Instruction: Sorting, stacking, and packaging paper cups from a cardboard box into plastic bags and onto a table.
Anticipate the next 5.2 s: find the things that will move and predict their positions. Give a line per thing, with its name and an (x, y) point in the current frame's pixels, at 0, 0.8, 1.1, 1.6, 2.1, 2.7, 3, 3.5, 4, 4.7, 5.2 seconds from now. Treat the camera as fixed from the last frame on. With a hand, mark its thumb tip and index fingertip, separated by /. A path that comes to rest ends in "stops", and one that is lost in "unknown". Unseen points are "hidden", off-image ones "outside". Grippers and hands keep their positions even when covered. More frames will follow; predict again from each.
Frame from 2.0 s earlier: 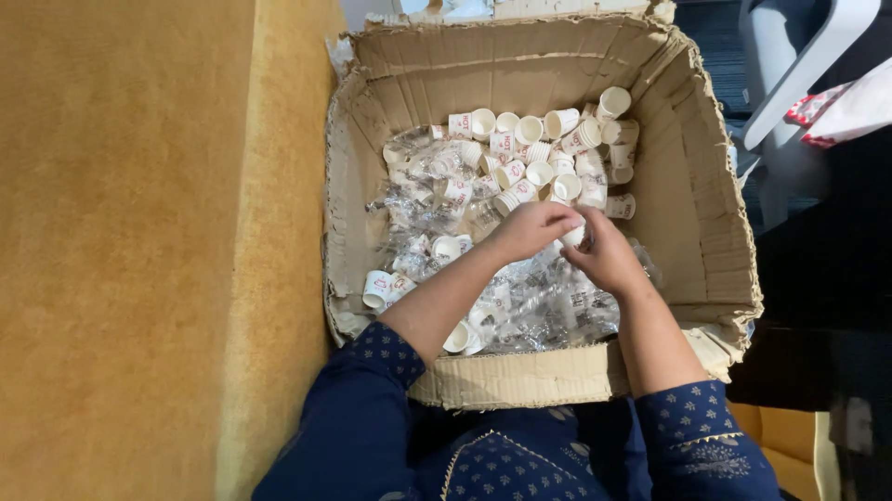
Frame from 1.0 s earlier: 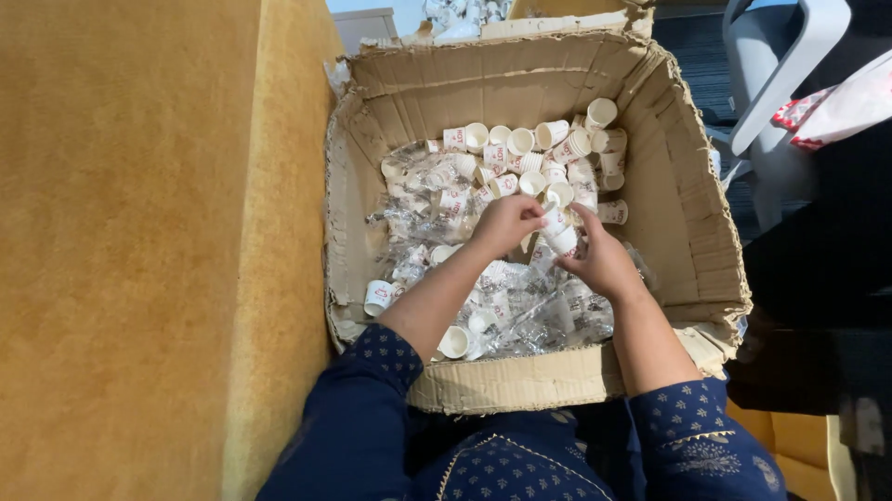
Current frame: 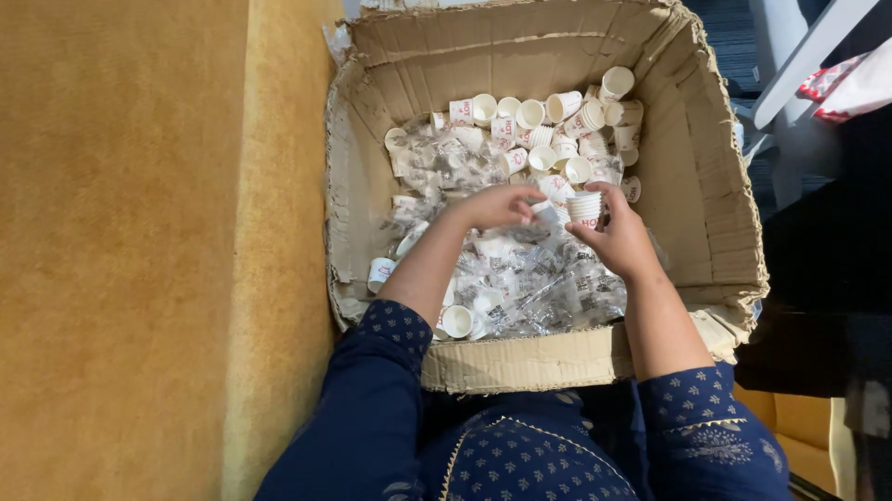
stack of nested white paper cups: (584, 210) (587, 212) (585, 213) (585, 214) (570, 220) (568, 219) (600, 204) (612, 200) (637, 196) (632, 199) (622, 202)
crumpled clear plastic wrapping: (457, 174) (468, 181) (487, 181) (500, 166) (500, 166) (500, 166) (500, 166) (481, 156) (488, 168) stops
white paper cup with red print: hidden hidden hidden (492, 217) (541, 180) hidden hidden hidden hidden hidden hidden
left hand: (527, 222)/(548, 198) (498, 228)/(496, 204) (482, 194)/(484, 182) (484, 219)/(496, 212) (549, 194)/(524, 159) (579, 241)/(573, 171) (556, 257)/(571, 252) (502, 174)/(521, 145) (540, 228)/(537, 218) (539, 222)/(540, 199) (522, 209)/(532, 181)
right hand: (567, 228)/(590, 188) (571, 229)/(591, 191) (571, 231)/(589, 193) (570, 232)/(588, 192) (560, 243)/(577, 190) (555, 250)/(565, 196) (578, 219)/(611, 181) (588, 213)/(627, 177) (611, 207)/(656, 175) (607, 210)/(650, 176) (600, 215)/(638, 179)

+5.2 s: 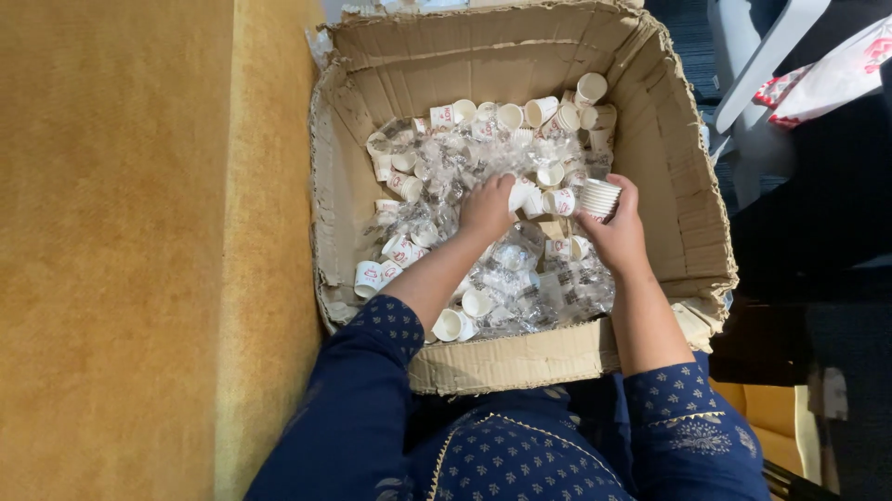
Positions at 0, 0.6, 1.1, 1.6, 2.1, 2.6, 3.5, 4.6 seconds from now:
stack of nested white paper cups: (598, 199) (572, 215) (554, 225) (587, 198) (556, 220) (591, 199) (585, 205) (554, 223)
white paper cup with red print: (521, 195) (496, 201) (529, 191) hidden hidden hidden hidden hidden
white paper cup with red print: hidden hidden hidden (536, 201) (551, 192) hidden hidden hidden
white paper cup with red print: hidden hidden hidden hidden hidden (527, 236) (541, 205) (555, 198)
left hand: (503, 209)/(512, 181) (497, 210)/(493, 188) (533, 182)/(522, 179) (537, 202)/(539, 190) (552, 197)/(547, 181) (530, 247)/(539, 222) (519, 233)/(533, 227) (555, 193)/(558, 199)
right hand: (577, 212)/(612, 177) (558, 232)/(578, 192) (545, 247)/(562, 192) (571, 211)/(597, 176) (548, 244)/(568, 186) (573, 214)/(606, 177) (568, 222)/(595, 180) (547, 253)/(567, 181)

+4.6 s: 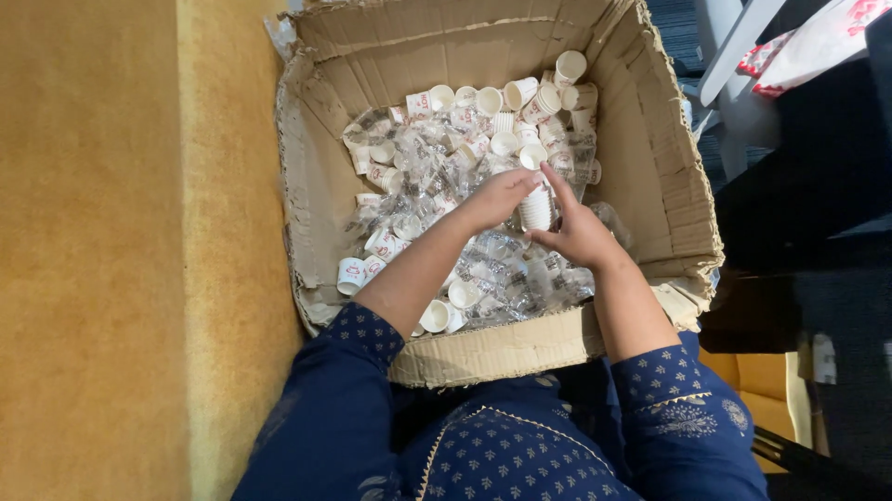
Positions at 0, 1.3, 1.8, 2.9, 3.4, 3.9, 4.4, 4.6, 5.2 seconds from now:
stack of nested white paper cups: (535, 207) (515, 227) (530, 219) (541, 199) (549, 194) (562, 191) (558, 192) (547, 195) (525, 205)
crumpled clear plastic wrapping: (439, 159) (439, 159) (439, 159) (439, 159) (443, 157) (465, 168) stops
white paper cup with red print: hidden (494, 182) (531, 192) hidden hidden hidden hidden hidden hidden
white paper cup with red print: hidden hidden hidden hidden hidden hidden (439, 166) (451, 141) hidden
left hand: (535, 176)/(539, 183) (504, 148)/(490, 164) (545, 190)/(540, 151) (511, 160)/(514, 163) (430, 145)/(424, 142) (452, 203)/(442, 192) (423, 157)/(428, 156) (445, 147)/(461, 128) (476, 171)/(482, 163)
right hand: (529, 239)/(546, 164) (517, 255)/(511, 196) (519, 247)/(536, 172) (529, 225)/(557, 170) (537, 220)/(565, 167) (544, 214)/(583, 167) (543, 215)/(578, 167) (533, 225)/(559, 167) (520, 237)/(535, 169)

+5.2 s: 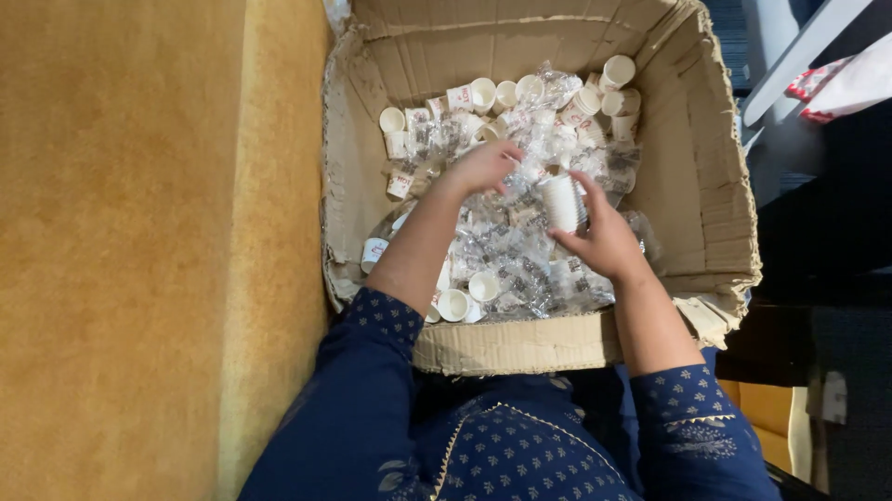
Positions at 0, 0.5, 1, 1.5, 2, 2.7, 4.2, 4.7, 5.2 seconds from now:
stack of nested white paper cups: (560, 205) (575, 197) (567, 204) (560, 207) (551, 223) (620, 187) (635, 185) (606, 194) (585, 207)
crumpled clear plastic wrapping: (537, 146) (537, 146) (537, 146) (537, 146) (537, 146) (548, 166) (551, 150) stops
white paper cup with red print: hidden (482, 138) (547, 159) (551, 160) (547, 194) hidden hidden hidden hidden
few nested white paper cups: hidden hidden hidden hidden hidden hidden hidden (565, 195) (551, 156)
left hand: (510, 167)/(517, 159) (459, 146)/(461, 150) (527, 154)/(533, 151) (553, 166)/(540, 147) (563, 208)/(528, 210) (542, 255)/(563, 219) (533, 260)/(537, 246) (569, 210)/(573, 180) (556, 165)/(543, 139)
right hand: (551, 236)/(575, 169) (561, 226)/(598, 163) (555, 238)/(581, 171) (551, 242)/(572, 172) (545, 256)/(562, 177) (596, 210)/(657, 159) (606, 205)/(675, 158) (584, 216)/(639, 160) (573, 237)/(609, 170)

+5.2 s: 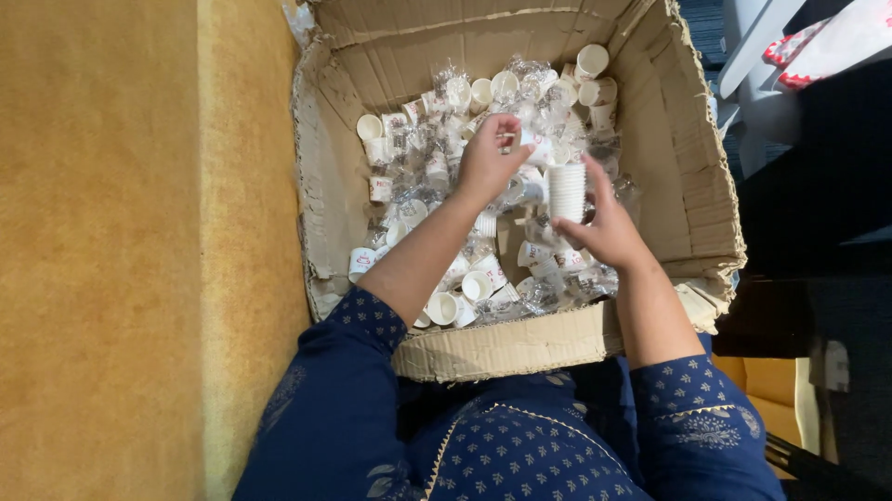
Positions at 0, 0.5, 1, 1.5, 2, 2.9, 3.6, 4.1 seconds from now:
stack of nested white paper cups: (566, 193) (555, 199) (587, 182) (593, 181) (550, 207) (582, 181) (570, 188) (553, 202)
few nested white paper cups: (530, 145) (548, 162) hidden hidden hidden hidden hidden hidden
left hand: (534, 153)/(521, 127) (537, 169)/(545, 146) (558, 192)/(557, 190) (510, 226)/(511, 215) (534, 157)/(524, 137) (522, 202)/(523, 196) (529, 211)/(537, 193) (530, 213)/(537, 181)
right hand: (556, 225)/(588, 154) (547, 235)/(583, 163) (568, 211)/(618, 148) (570, 206)/(626, 147) (544, 244)/(565, 167) (567, 212)/(614, 149) (558, 222)/(596, 151) (547, 240)/(571, 160)

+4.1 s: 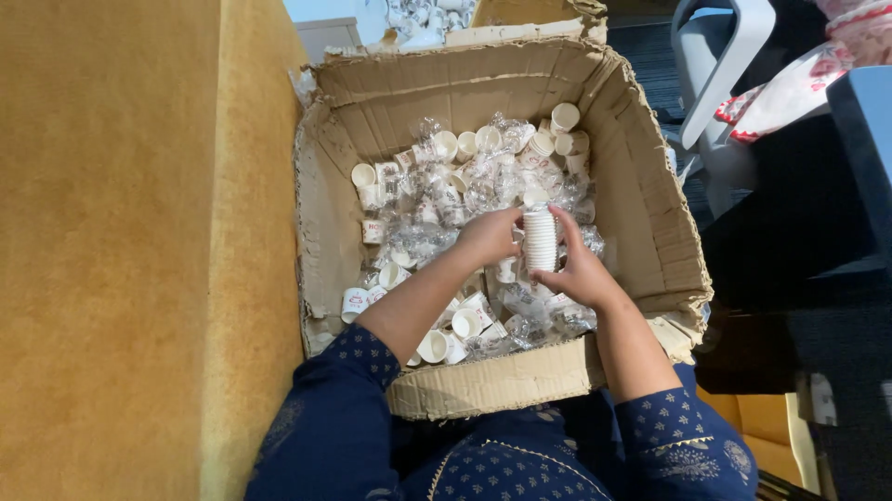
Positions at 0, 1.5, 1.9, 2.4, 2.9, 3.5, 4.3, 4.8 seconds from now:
stack of nested white paper cups: (539, 242) (564, 233) (566, 235) (561, 240) (531, 249) (535, 242) (595, 208) (598, 208)
crumpled clear plastic wrapping: (484, 185) (484, 185) (484, 185) (484, 185) (484, 185) (484, 185) (499, 198) (491, 195)
left hand: (518, 252)/(524, 223) (509, 281)/(521, 267) (521, 278)/(533, 259) (506, 211)/(510, 189) (518, 204)/(509, 174) (484, 186)/(479, 178) (495, 186)/(487, 175) (473, 158)/(456, 150)
right hand: (535, 278)/(553, 204) (548, 263)/(593, 200) (548, 264)/(595, 201) (550, 271)/(585, 208) (533, 290)/(542, 214) (534, 279)/(552, 215) (566, 235)/(610, 194) (568, 234)/(614, 195)

